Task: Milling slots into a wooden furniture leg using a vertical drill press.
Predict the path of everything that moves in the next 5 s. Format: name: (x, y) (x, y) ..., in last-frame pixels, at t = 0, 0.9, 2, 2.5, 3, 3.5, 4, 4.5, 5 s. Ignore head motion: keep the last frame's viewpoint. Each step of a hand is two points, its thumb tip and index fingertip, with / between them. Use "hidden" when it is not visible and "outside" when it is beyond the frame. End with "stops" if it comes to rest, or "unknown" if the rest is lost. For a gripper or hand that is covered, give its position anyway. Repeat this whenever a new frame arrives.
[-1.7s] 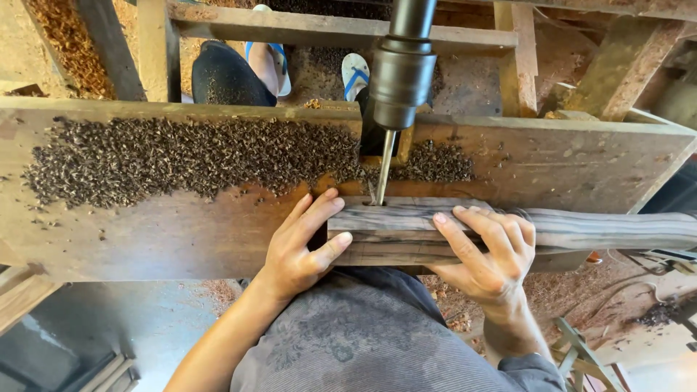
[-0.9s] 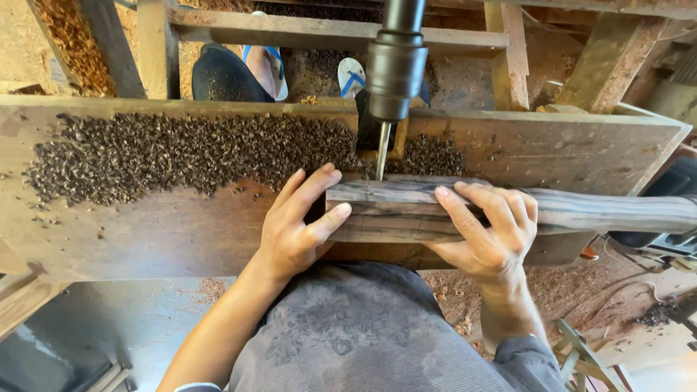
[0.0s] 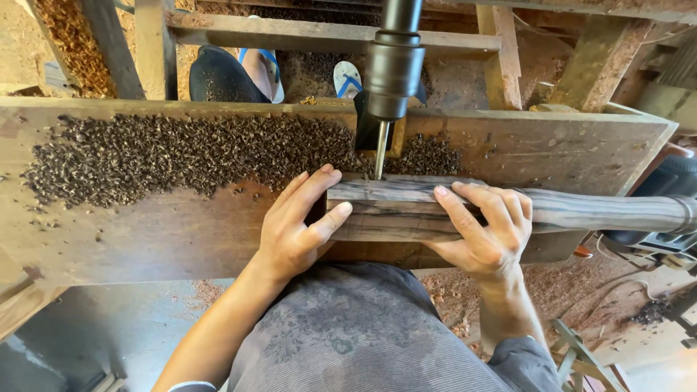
dark striped wooden furniture leg: (535, 210) (537, 210) (532, 199) (554, 213) (520, 262) (512, 289) (510, 306) (515, 318) (542, 282)
left hand: (341, 222)/(348, 209) (347, 223)/(355, 212) (337, 219)/(341, 210) (359, 220)/(368, 208) (361, 293)/(340, 257) (336, 289)/(338, 275) (339, 303)/(367, 305) (340, 312)/(347, 302) (328, 286)/(343, 249)
right hand: (421, 223)/(440, 193) (426, 225)/(442, 193) (420, 223)/(434, 185) (437, 219)/(462, 189) (419, 259)/(433, 244) (394, 302)/(436, 295) (426, 289)/(477, 283) (433, 296)/(477, 274) (420, 272)/(461, 241)

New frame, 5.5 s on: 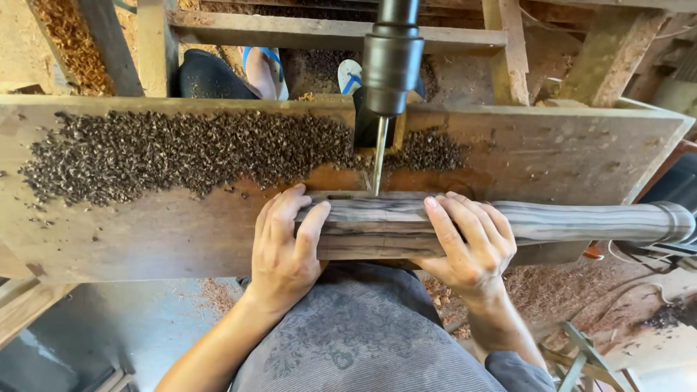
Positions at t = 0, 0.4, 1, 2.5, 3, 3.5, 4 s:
dark striped wooden furniture leg: (518, 221) (515, 215) (515, 214) (518, 208) (520, 201) (525, 206) (522, 237)
left hand: (313, 225)/(323, 202) (312, 222)/(323, 199) (315, 227)/(325, 197) (316, 226)/(325, 190) (320, 223)/(325, 183) (308, 215)/(322, 181) (326, 238)/(340, 216)
right hand: (398, 242)/(430, 199) (405, 233)/(428, 196) (401, 233)/(428, 193) (407, 221)/(430, 185) (409, 213)/(431, 178) (404, 218)/(431, 183) (416, 250)/(438, 216)

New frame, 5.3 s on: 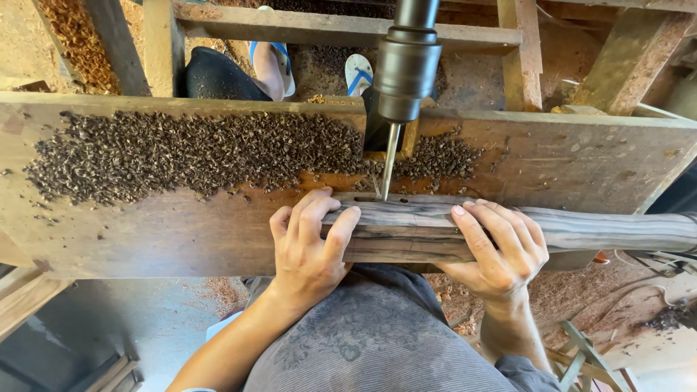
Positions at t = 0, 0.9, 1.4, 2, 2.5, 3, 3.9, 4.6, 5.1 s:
dark striped wooden furniture leg: (544, 229) (547, 226) (548, 231) (550, 232) (555, 223) (544, 233) (545, 244) (547, 236) (551, 231)
right hand: (433, 240)/(457, 207) (438, 236)/(456, 205) (435, 235)/(455, 205) (425, 233)/(457, 202) (430, 224)/(458, 195) (425, 238)/(452, 206) (435, 249)/(456, 221) (433, 242)/(458, 214) (435, 240)/(460, 208)

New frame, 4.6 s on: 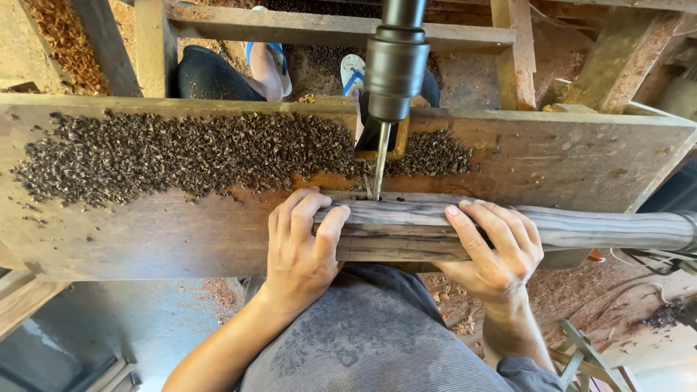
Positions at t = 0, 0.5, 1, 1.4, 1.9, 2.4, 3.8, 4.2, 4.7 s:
dark striped wooden furniture leg: (541, 228) (545, 222) (552, 218) (529, 243) (527, 233) (530, 231) (537, 221) (544, 209) (532, 236)
left hand: (332, 227)/(343, 207) (332, 222)/(344, 199) (330, 218)/(340, 192) (323, 237)/(332, 220) (320, 232)/(330, 213) (328, 237)/(333, 211) (326, 233)/(333, 198) (328, 229)/(334, 195) (325, 239)/(333, 212)
right hand: (427, 237)/(452, 207) (429, 234)/(454, 201) (430, 226)/(455, 192) (420, 249)/(440, 221) (417, 244)/(439, 213) (423, 237)/(441, 210) (428, 226)/(443, 196) (428, 223)/(445, 189) (420, 242)/(439, 214)

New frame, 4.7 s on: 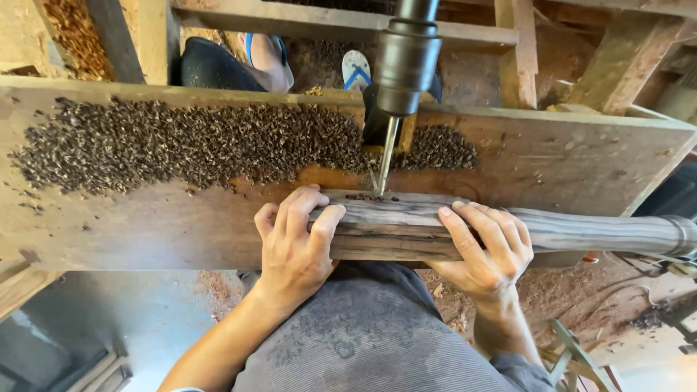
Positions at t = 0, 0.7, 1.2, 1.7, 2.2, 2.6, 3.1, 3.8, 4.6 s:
dark striped wooden furniture leg: (534, 230) (537, 220) (543, 207) (534, 212) (542, 204) (543, 216) (555, 225) (549, 210) (540, 226)
left hand: (328, 234)/(338, 206) (329, 221)/(343, 200) (331, 212)/(343, 184) (327, 219)/(338, 196) (333, 214)/(344, 190) (336, 216)/(343, 200) (356, 227)/(364, 211) (338, 221)/(346, 195) (338, 233)/(345, 219)
right hand: (423, 237)/(443, 209) (426, 231)/(448, 203) (432, 220)/(453, 188) (428, 231)/(447, 198) (437, 222)/(455, 191) (431, 223)/(459, 195) (451, 239)/(471, 207) (436, 221)/(461, 192) (443, 245)/(453, 211)

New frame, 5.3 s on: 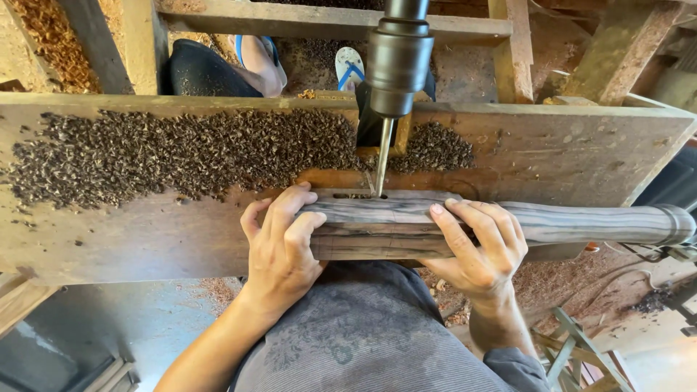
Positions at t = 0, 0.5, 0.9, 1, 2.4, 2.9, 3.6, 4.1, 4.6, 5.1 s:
dark striped wooden furniture leg: (526, 222) (526, 219) (527, 214) (527, 213) (533, 203) (539, 193) (527, 216) (531, 209) (535, 207) (542, 198)
left hand: (315, 230)/(317, 215) (319, 234)/(317, 211) (325, 232)/(317, 210) (324, 231)/(317, 209) (324, 230)/(317, 197) (319, 223)/(316, 190) (324, 233)/(315, 216) (326, 228)/(319, 211) (323, 230)/(317, 206) (332, 220)/(316, 192)
right hand: (413, 239)/(436, 206) (415, 235)/(437, 203) (416, 235)/(435, 200) (416, 234)/(435, 199) (421, 221)/(439, 187) (426, 219)/(440, 180) (419, 239)/(436, 204) (416, 239)/(437, 200) (425, 231)/(439, 196) (426, 224)/(442, 185)

